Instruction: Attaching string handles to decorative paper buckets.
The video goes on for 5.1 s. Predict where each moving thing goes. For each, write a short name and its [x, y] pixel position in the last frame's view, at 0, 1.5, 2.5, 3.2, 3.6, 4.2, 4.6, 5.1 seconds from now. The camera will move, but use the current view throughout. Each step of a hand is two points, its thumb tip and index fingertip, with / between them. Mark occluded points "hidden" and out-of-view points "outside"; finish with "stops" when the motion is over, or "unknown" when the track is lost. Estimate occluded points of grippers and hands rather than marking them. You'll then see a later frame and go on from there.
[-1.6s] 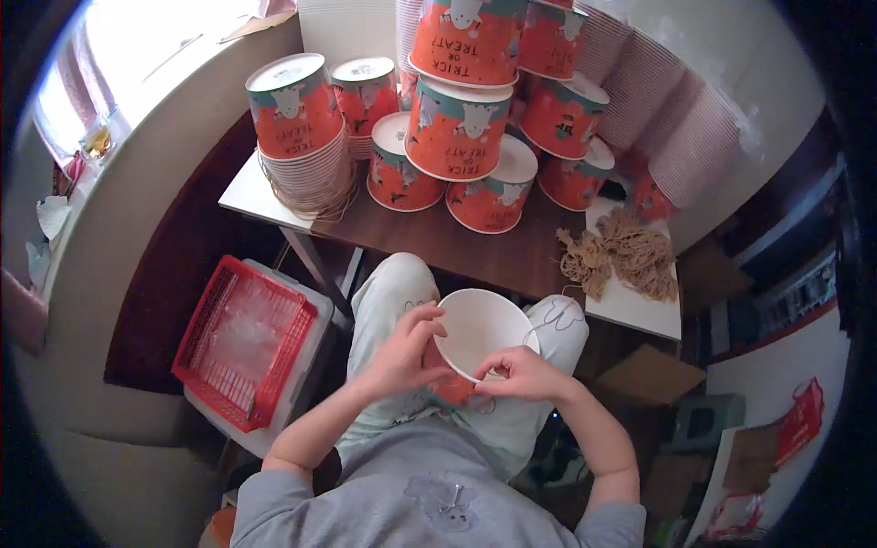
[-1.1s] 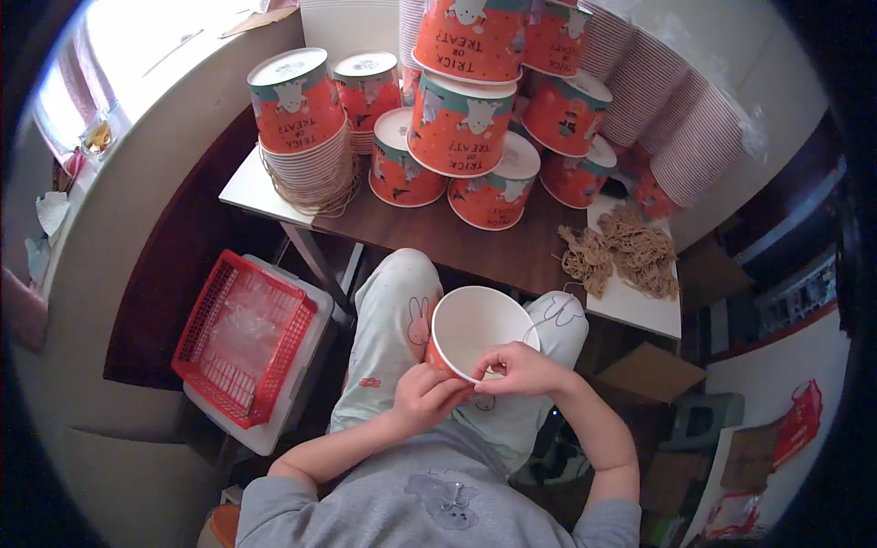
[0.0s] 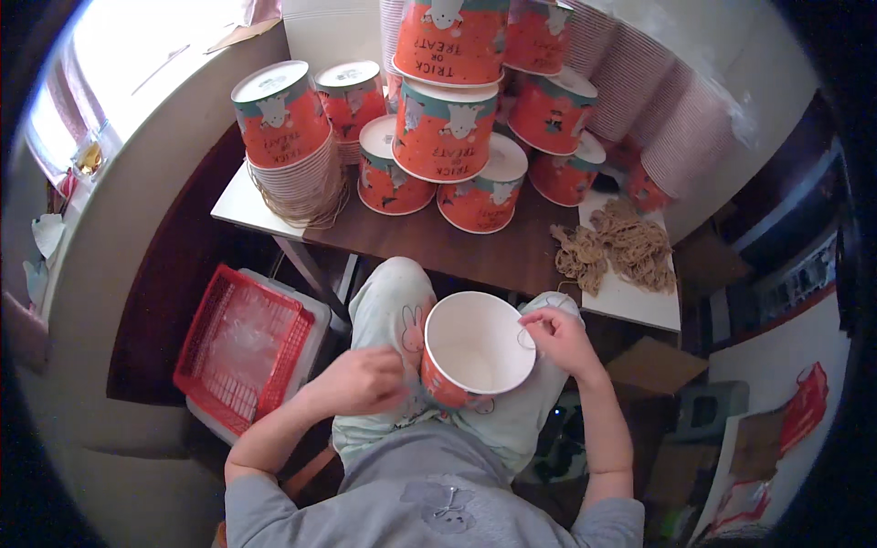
orange paper bucket with white interior: [477, 348] [476, 363] [467, 399] [455, 405] stops
piece of tan twine: [473, 351] [494, 299] [463, 352] [430, 401] [422, 397] [414, 386] [478, 372] [477, 373]
left hand: [399, 395]/[390, 390] [488, 315]/[488, 314] [426, 370]/[434, 355] [410, 403]/[414, 384] [410, 404]/[412, 396] [402, 397]/[405, 387] [396, 382]/[402, 371] [396, 384]/[403, 371]
right hand: [526, 330]/[518, 325] [491, 314]/[501, 308] [492, 362]/[490, 339] [463, 396]/[457, 382] [428, 406]/[426, 392] [419, 394]/[422, 391] [417, 382]/[422, 380] [416, 380]/[422, 378]

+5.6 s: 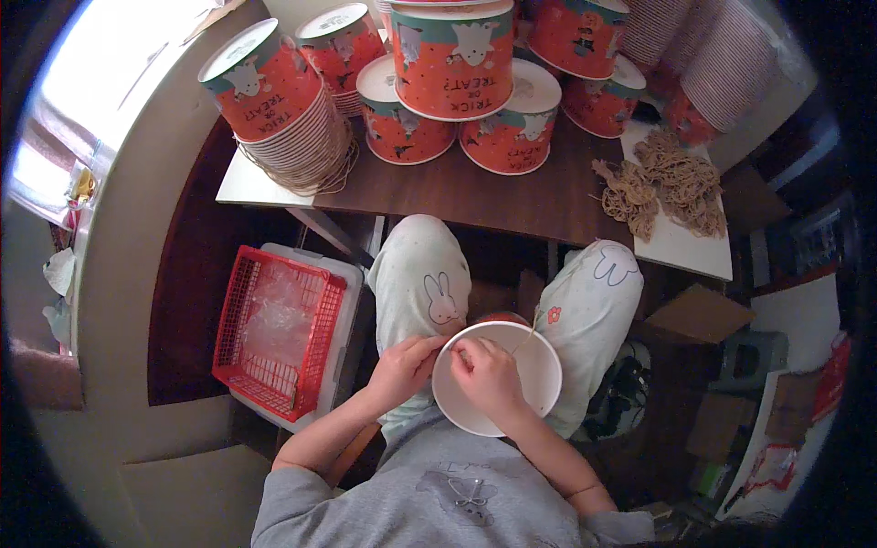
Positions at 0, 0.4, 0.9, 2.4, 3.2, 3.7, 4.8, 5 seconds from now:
orange paper bucket with white interior: [497, 377] [498, 376] [496, 375] [503, 349] stops
piece of tan twine: [522, 340] [522, 341] [418, 348] [452, 330] [445, 339] stops
left hand: [434, 356]/[444, 340] [435, 355]/[443, 342] [380, 350]/[382, 350] [429, 324]/[443, 324] [439, 342]/[431, 328] [433, 358]/[435, 339] [433, 349]/[439, 338] [437, 354]/[442, 341]
right hand: [455, 352]/[460, 349] [452, 353]/[459, 351] [430, 400]/[449, 358] [466, 336]/[472, 332] [445, 351]/[441, 337] [450, 346]/[452, 339] stops

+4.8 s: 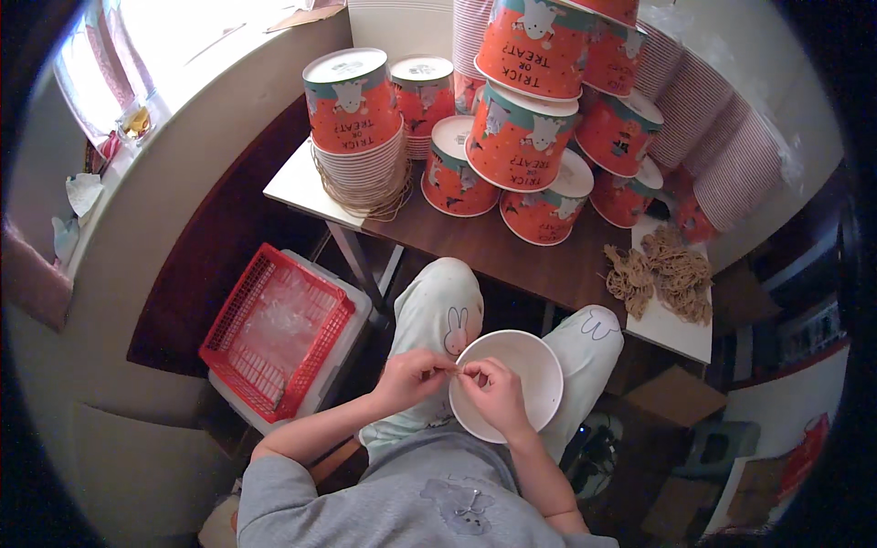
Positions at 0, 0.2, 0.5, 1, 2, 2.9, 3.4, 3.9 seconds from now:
piece of tan twine: [458, 370] [458, 371] [457, 372] [453, 374] [455, 378] [464, 385] [459, 401] [461, 401]
left hand: [444, 375]/[453, 366] [447, 380]/[454, 369] [446, 382]/[454, 369] [446, 380]/[456, 354] [453, 383]/[460, 356] [441, 383]/[445, 370] [450, 407]/[456, 400] [453, 405]/[455, 396]
right hand: [462, 376]/[464, 370] [462, 376]/[465, 371] [461, 377]/[463, 371] [458, 380]/[468, 369] [460, 384]/[465, 377] [460, 384]/[462, 380] [464, 401]/[468, 398] [467, 402]/[469, 397]

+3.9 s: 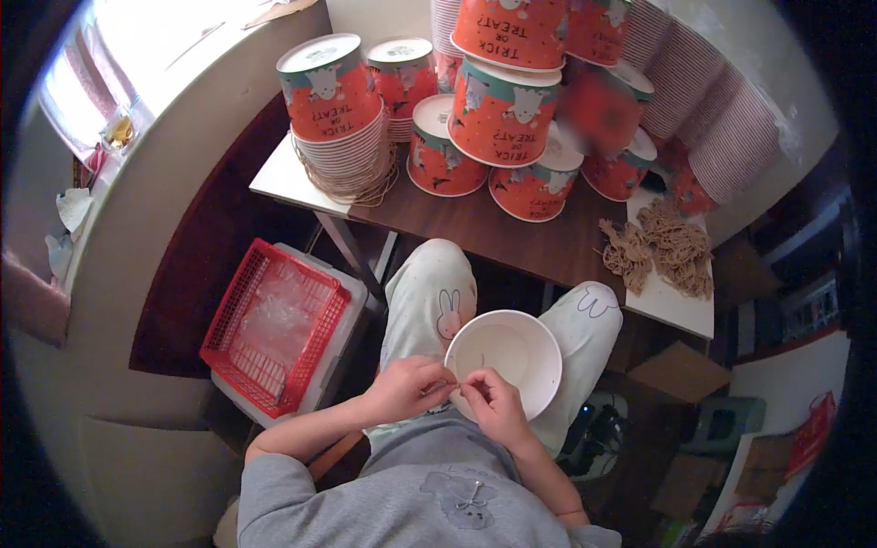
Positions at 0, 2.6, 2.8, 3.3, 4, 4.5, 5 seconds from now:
orange paper bucket with white interior: [503, 366] [503, 366] [502, 378] [493, 383] [489, 388] [505, 367] [505, 367]
piece of tan twine: [458, 386] [438, 404] [437, 386] [431, 397] [562, 411] [567, 402] [550, 362]
left hand: [449, 392]/[450, 382] [426, 414]/[430, 420] [429, 383]/[434, 391] [428, 393]/[429, 400] [451, 421]/[452, 414] [517, 327]/[515, 320] [492, 374]/[494, 369]
right hand: [464, 387]/[466, 382] [395, 477]/[385, 474] [371, 481]/[376, 480] [348, 490]/[347, 491] [663, 427]/[650, 438] [612, 428]/[602, 429] [592, 374]/[579, 369]

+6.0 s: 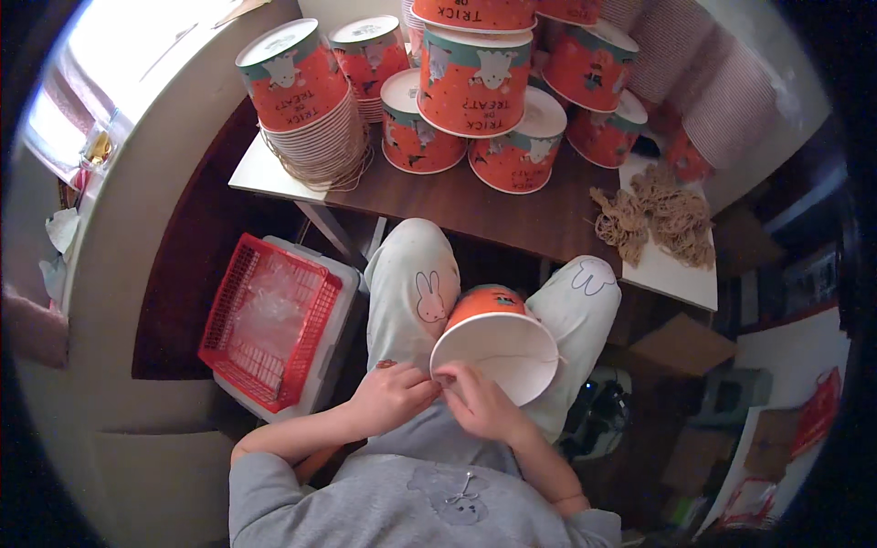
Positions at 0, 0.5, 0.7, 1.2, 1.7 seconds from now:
left hand: [431, 399]/[434, 388] [428, 394]/[424, 385] [422, 387]/[408, 385] [423, 385]/[423, 368] [421, 388]/[423, 378]
right hand: [444, 393]/[441, 370] [450, 382]/[454, 376] stops

